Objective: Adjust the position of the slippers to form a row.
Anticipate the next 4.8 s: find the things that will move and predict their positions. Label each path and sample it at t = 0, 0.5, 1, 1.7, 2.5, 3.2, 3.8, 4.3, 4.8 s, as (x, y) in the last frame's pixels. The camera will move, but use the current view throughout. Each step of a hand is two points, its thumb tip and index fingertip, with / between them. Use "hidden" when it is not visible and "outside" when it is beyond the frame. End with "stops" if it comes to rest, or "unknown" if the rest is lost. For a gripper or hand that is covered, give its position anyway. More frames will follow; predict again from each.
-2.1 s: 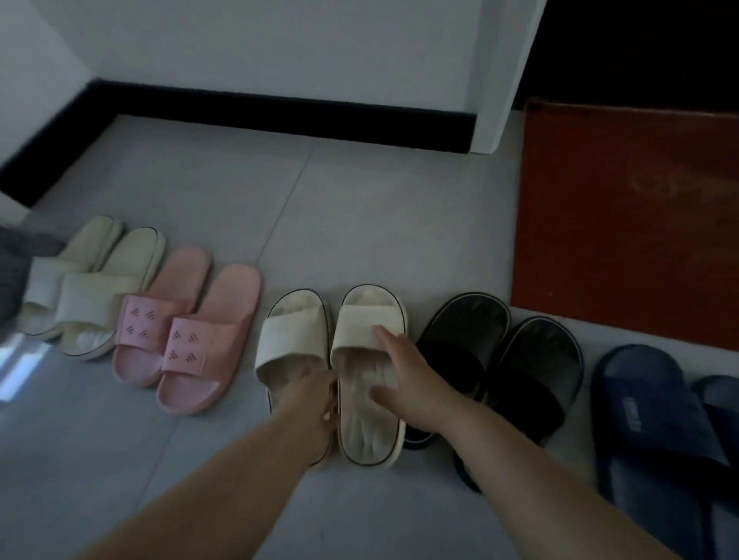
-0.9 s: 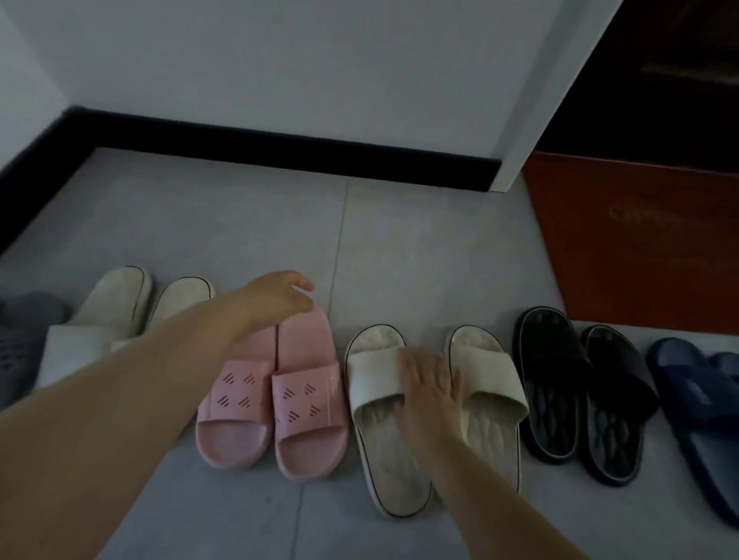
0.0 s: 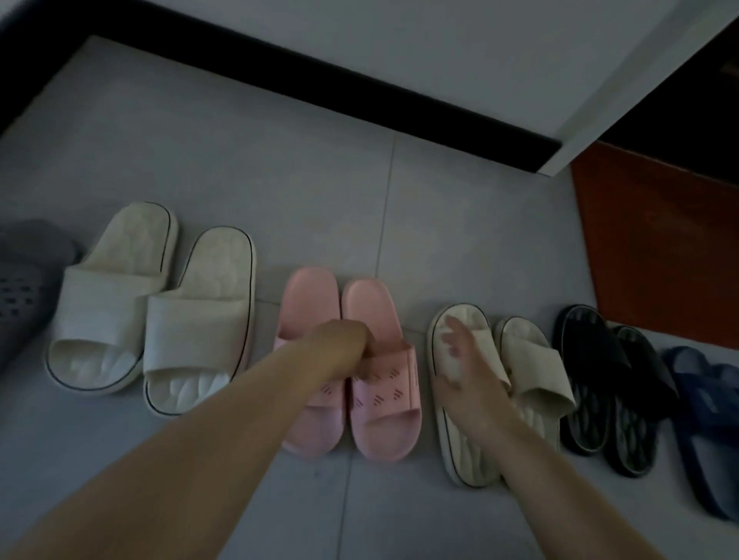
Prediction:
pair of pink slippers: (346, 367) (373, 328) (351, 380) (351, 368) stops
pair of white slippers with black trim: (156, 312) (156, 312) (156, 312) (156, 312) (102, 289) (156, 341) (170, 358) stops
pair of gray perforated slippers: (25, 289) (25, 289) (25, 289) (25, 289) (25, 289) (25, 289) (25, 289) (25, 289) outside
left hand: (369, 372)/(369, 367) (393, 291)/(392, 299) (361, 374)/(358, 361) (57, 354)/(67, 342) outside (161, 338)/(143, 319) (154, 341)/(149, 343) outside outside
right hand: (429, 374)/(434, 320) (427, 380)/(459, 344) (392, 394)/(408, 318) (235, 384)/(234, 335) (133, 248)/(120, 270) (222, 464)/(187, 460) (287, 465)/(257, 451) (314, 444)/(283, 397) (205, 413)/(192, 378)

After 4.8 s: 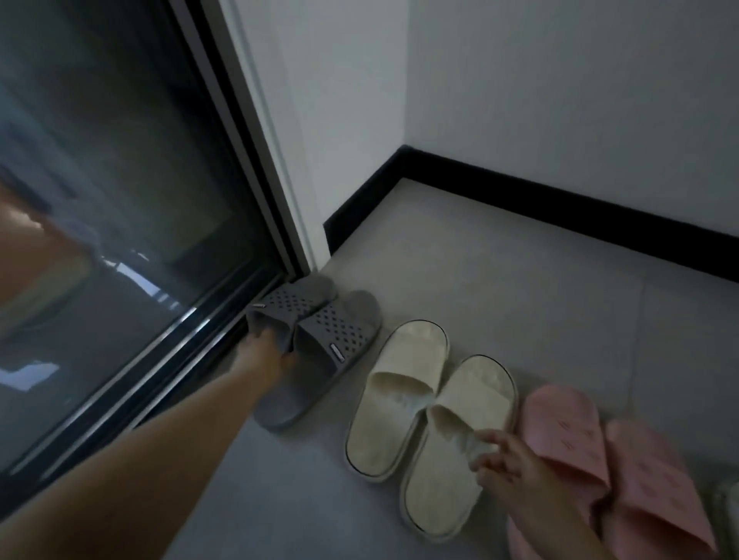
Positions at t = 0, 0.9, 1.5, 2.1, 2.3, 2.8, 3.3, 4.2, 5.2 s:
pair of pink slippers: (606, 491) (606, 491) (606, 491) (606, 491) (606, 491) (606, 491) (606, 491) (596, 508) (587, 527)
left hand: (295, 353)/(273, 344) (307, 326)/(295, 320) (302, 330)/(300, 328) (304, 336)/(285, 314) (392, 374)/(397, 323) (390, 386)/(413, 337) (398, 386)/(413, 337) (584, 478)/(612, 417) (573, 500)/(591, 433)
right hand: (477, 481)/(471, 444) (441, 437)/(437, 414) (436, 461)/(429, 437) (434, 418)/(446, 395) (430, 408)/(469, 345) (455, 439)/(475, 369) (464, 431)/(483, 364) (708, 544)/(701, 518) (656, 547)/(687, 476)

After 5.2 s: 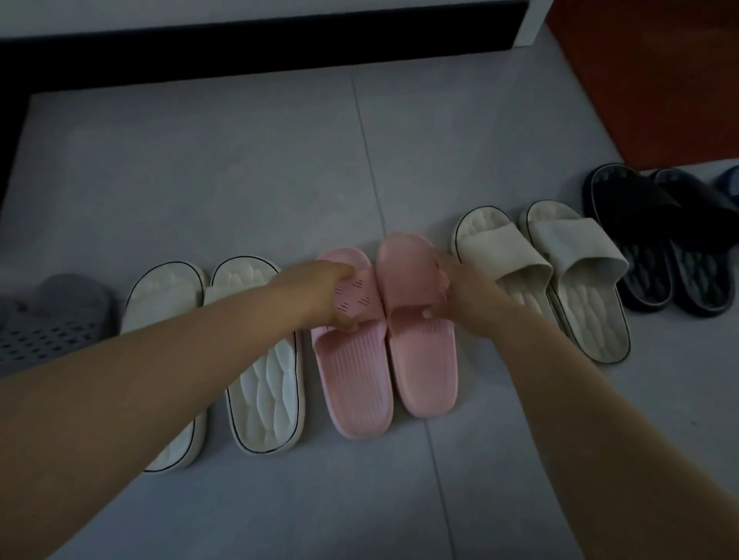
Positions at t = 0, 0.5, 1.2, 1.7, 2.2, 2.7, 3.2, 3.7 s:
pair of pink slippers: (387, 335) (391, 320) (393, 314) stops
pair of white slippers with black trim: (214, 358) (214, 358) (212, 358) (222, 348) (220, 349) (224, 343) stops
pair of gray perforated slippers: (52, 329) (52, 329) (52, 329) (52, 329) (52, 329) (52, 329) outside outside
left hand: (358, 328)/(355, 262) (363, 308)/(359, 251) (173, 353)/(172, 279) (166, 334)/(154, 312) (164, 338)/(154, 299) (118, 350)/(119, 287) outside (50, 376)/(48, 288)
right hand: (424, 314)/(425, 246) (423, 296)/(421, 250) (273, 332)/(258, 279) (277, 317)/(277, 282) (269, 320)/(279, 281) (255, 326)/(259, 278) (34, 408)/(42, 339) (105, 378)/(89, 320)

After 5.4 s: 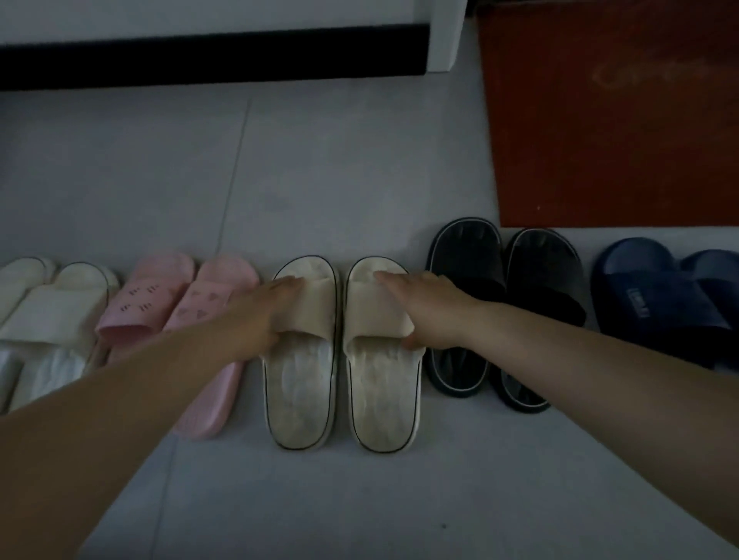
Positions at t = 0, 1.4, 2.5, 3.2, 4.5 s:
pair of cream slippers with black trim: (343, 352) (351, 336) stops
pair of black slippers with white trim: (508, 314) (520, 351) (515, 329) stops
pair of navy blue slippers: (670, 312) (670, 312) (707, 361) outside outside
left hand: (288, 322)/(309, 280) (481, 327)/(473, 265) (676, 324)/(651, 258) (710, 335)/(698, 283) outside
right hand: (396, 345)/(374, 272) (503, 341)/(491, 265) outside outside outside

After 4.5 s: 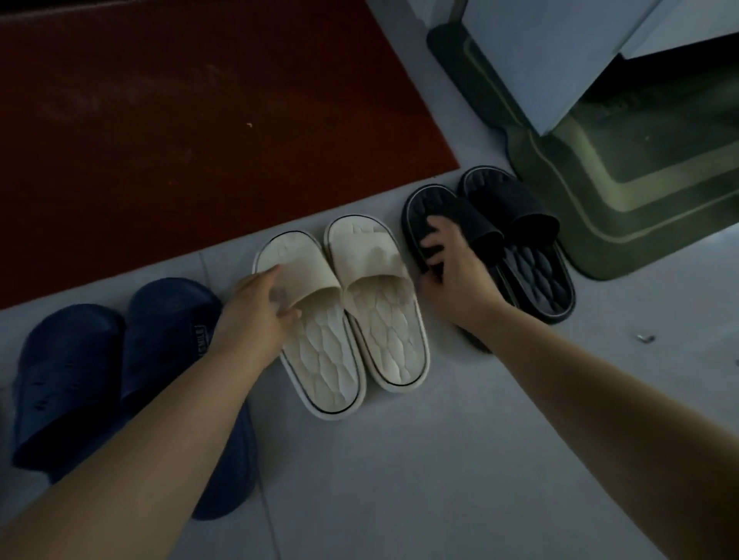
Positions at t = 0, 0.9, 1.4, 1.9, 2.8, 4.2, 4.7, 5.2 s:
pair of navy blue slippers: (133, 393) (133, 393) (133, 393) (133, 393) (154, 399) (176, 372) stops
pair of white slippers with black trim: (343, 312) (342, 313) (344, 313) (325, 310) stops
left hand: (301, 302)/(279, 256) (299, 305)/(284, 262) (289, 313)/(276, 262) (167, 359)/(151, 278) (32, 424)/(15, 361) outside outside outside
right hand: (420, 271)/(430, 218) (492, 255)/(540, 199) (404, 278)/(371, 244) (253, 366)/(224, 304) (215, 361)/(191, 292) outside outside outside

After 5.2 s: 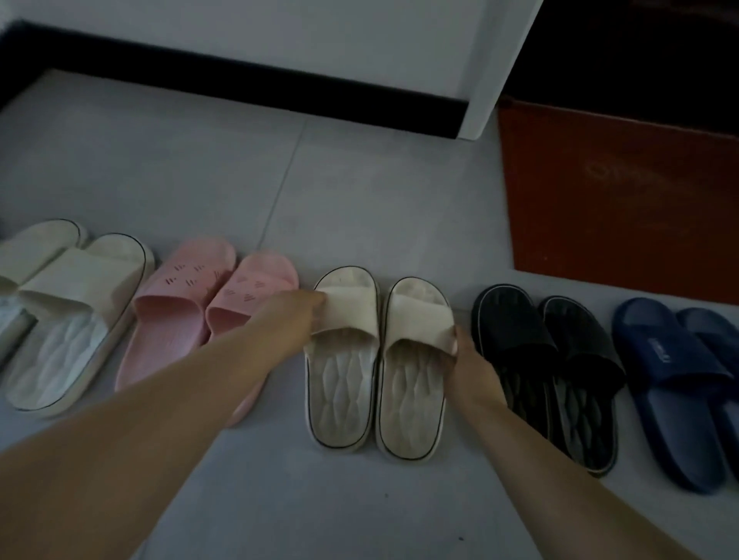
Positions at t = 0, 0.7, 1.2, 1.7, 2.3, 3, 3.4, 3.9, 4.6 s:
pair of pink slippers: (202, 323) (216, 329) (229, 324) (231, 325) (231, 325) (231, 325) (231, 325) hidden hidden
pair of cream slippers with black trim: (379, 361) (375, 341) stops
pair of navy blue slippers: (687, 387) (687, 387) (687, 387) (687, 387) (687, 387) (687, 387) (687, 387) (687, 387) (663, 390)
left hand: (323, 306)/(325, 302) (173, 279)/(176, 248) (159, 333)/(153, 288) outside (12, 294)/(5, 293) (550, 307)/(553, 265) (535, 346)/(526, 307) (655, 349)/(644, 301) (679, 366)/(658, 327)
right hand: (446, 352)/(454, 324) (329, 343)/(334, 297) (274, 320)/(275, 272) (122, 311)/(121, 261) (74, 319)/(91, 263) (670, 394)/(633, 347) (618, 383)/(608, 339) outside/(730, 364) outside

